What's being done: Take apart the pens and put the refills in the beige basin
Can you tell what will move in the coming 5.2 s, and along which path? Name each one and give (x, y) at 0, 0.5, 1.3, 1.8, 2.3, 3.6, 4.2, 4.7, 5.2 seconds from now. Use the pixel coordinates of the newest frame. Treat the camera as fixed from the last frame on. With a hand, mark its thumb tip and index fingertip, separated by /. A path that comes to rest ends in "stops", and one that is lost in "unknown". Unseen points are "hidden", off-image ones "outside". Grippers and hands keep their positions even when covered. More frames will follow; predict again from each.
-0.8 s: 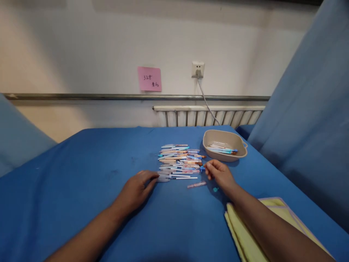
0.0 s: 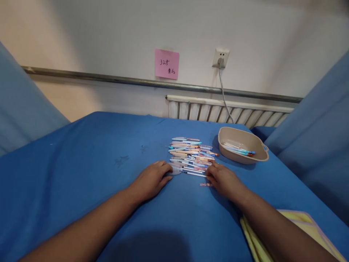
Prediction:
translucent grey pen grip: (176, 172) (176, 172) (176, 172) (176, 174) (187, 196) (180, 183) (177, 187) (178, 196) (178, 196)
white pen refill: (196, 175) (195, 175) (196, 175) (195, 177) (197, 189) (187, 177) (190, 183) (189, 194) (189, 194)
pink patterned pen barrel: (206, 185) (206, 185) (206, 185) (206, 185) hidden (205, 181) (205, 181) (197, 193) (197, 192)
left hand: (171, 178)/(172, 176) (176, 177)/(177, 175) (173, 174)/(174, 172) (174, 177)/(176, 175) (192, 201)/(193, 201) (184, 186)/(184, 188) (183, 189)/(185, 192) (189, 202)/(192, 194) (188, 201)/(191, 196)
right hand: (209, 177)/(208, 179) (207, 179)/(204, 179) (207, 180)/(203, 181) (209, 182)/(203, 182) (201, 181)/(202, 177) (211, 184)/(207, 183) (210, 183)/(205, 184) (198, 196)/(194, 199) (198, 195)/(193, 197)

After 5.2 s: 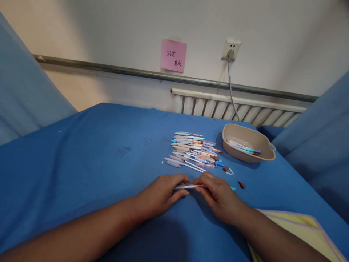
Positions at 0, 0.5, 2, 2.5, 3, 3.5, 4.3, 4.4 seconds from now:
translucent grey pen grip: (178, 188) (183, 184) (177, 169) (185, 178) (184, 174) (184, 179) stops
white pen refill: (189, 187) (192, 184) (186, 165) (203, 175) (199, 175) (200, 178) (200, 182) (200, 183)
pink patterned pen barrel: (197, 186) (200, 184) (218, 179) stops
left hand: (188, 194)/(191, 189) (186, 187)/(184, 191) (183, 171)/(178, 176) (187, 183)/(188, 167) (184, 172)/(184, 179) (187, 178)/(181, 187) (187, 179)/(184, 186) (188, 180)/(184, 186)
right hand: (198, 189)/(193, 190) (200, 185)/(196, 187) (215, 163)/(212, 161) (206, 176)/(204, 181) (205, 176)/(203, 180) (203, 179)/(200, 184) (201, 186)/(193, 185) (201, 187)/(193, 185)

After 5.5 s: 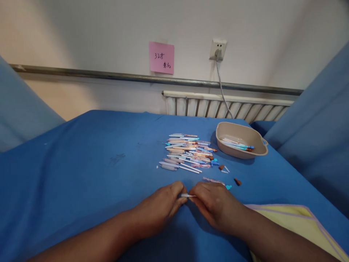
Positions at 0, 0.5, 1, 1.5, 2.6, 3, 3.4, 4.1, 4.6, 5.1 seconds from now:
translucent grey pen grip: (183, 195) (182, 192) (172, 175) (170, 175) (170, 178) (173, 182) (178, 183) (181, 186) (183, 188) (183, 191)
white pen refill: (190, 196) (192, 192) (184, 167) (185, 169) (185, 173) (185, 180) (186, 182) hidden hidden hidden
pink patterned pen barrel: hidden hidden (204, 161) (205, 165) (206, 167) (198, 178) (196, 181) (190, 185) (192, 188) (191, 192)
left hand: (187, 199)/(186, 203) (187, 195)/(184, 201) (177, 175)/(179, 181) (175, 175)/(173, 182) (175, 178)/(173, 185) (177, 182)/(177, 188) (179, 185)/(179, 189) (177, 189)/(179, 192) (180, 191)/(180, 195) (182, 194)/(181, 197)
right hand: (194, 201)/(191, 203) (190, 198)/(188, 192) (215, 165)/(216, 167) (213, 170)/(211, 170) (214, 168)/(212, 172) (206, 178)/(203, 181) (201, 185)/(196, 185) (197, 186)/(194, 191) (195, 191)/(193, 191) (194, 193)/(193, 194)

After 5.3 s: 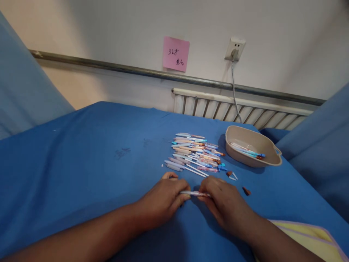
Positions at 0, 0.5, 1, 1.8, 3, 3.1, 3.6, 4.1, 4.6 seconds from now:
translucent grey pen grip: (185, 192) (185, 187) (185, 183) (183, 178) (229, 143) (230, 145) hidden hidden hidden
pink patterned pen barrel: (201, 194) (199, 189) (200, 185) (201, 178) (240, 147) (241, 149) hidden hidden hidden
translucent grey pen grip: hidden hidden hidden hidden (173, 154) (173, 154) (173, 154) (175, 164) (152, 147)
pale blue-grey pen grip: hidden hidden hidden (171, 161) (171, 161) (171, 161) (171, 161) (172, 169) (167, 171)
left hand: (190, 195)/(187, 202) (191, 190)/(186, 196) (191, 189)/(189, 192) (188, 180)/(186, 188) (180, 169)/(183, 168) (177, 166)/(181, 166) (168, 158)/(171, 156) (172, 175)/(175, 173) (158, 152)/(159, 152)
right hand: (201, 198)/(200, 197) (197, 193)/(198, 191) (198, 191)/(198, 189) (214, 172)/(208, 170) (240, 143)/(241, 140) (239, 146)/(240, 143) (231, 142)/(228, 143) (200, 175)/(196, 176) (211, 177)/(202, 175)

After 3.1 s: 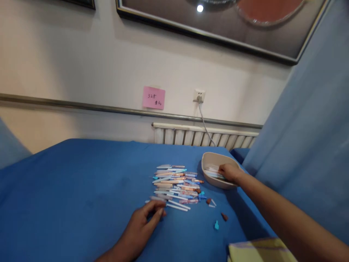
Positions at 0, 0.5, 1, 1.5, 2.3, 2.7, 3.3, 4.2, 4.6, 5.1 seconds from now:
translucent grey pen grip: (159, 199) (159, 199) (159, 210) (138, 199) (147, 219) (150, 223) (153, 224) stops
pale blue-grey pen grip: (156, 207) (156, 207) (157, 217) (160, 216) stops
white pen refill: (177, 207) (177, 207) (177, 207) (177, 207) (175, 216) (174, 219) stops
left hand: (162, 209)/(166, 208) (152, 201)/(156, 197) (157, 220)/(161, 217) (142, 198)/(143, 196) (153, 218)/(157, 221) (156, 221)/(161, 223) (158, 222)/(163, 224) stops
right hand: (218, 172)/(219, 169) (208, 174)/(206, 174) (186, 213)/(182, 215) (197, 212)/(188, 212) (187, 218)/(183, 223) (187, 219)/(185, 224) (189, 219)/(186, 225) stops

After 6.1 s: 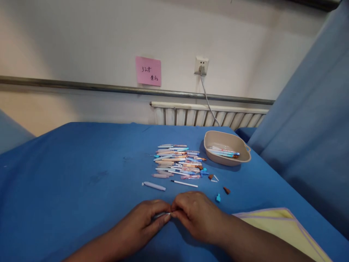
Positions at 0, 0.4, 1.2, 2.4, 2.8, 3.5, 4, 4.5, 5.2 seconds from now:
translucent grey pen grip: (161, 215) (164, 204) (154, 179) (158, 192) (158, 196) (159, 204) (160, 208) (158, 209) (163, 210)
white pen refill: (170, 213) (173, 200) (160, 173) (166, 188) (168, 192) (168, 202) hidden hidden hidden
pink patterned pen barrel: (191, 177) (191, 177) (191, 177) (193, 179) (189, 184) (183, 196) (181, 201) stops
left hand: (172, 217)/(174, 225) (167, 205)/(167, 213) (157, 180)/(158, 183) (161, 195)/(165, 195) (163, 197)/(167, 201) (166, 207)/(171, 209) (166, 212)/(171, 208) (168, 211)/(171, 210) (168, 215)/(172, 212)
right hand: (174, 215)/(173, 216) (188, 181)/(188, 186) (194, 182)/(191, 181) (191, 178)/(190, 180) (186, 187)/(187, 187) (182, 199)/(180, 199) (179, 204)/(178, 205) (180, 208)/(178, 203) (180, 208)/(180, 208)

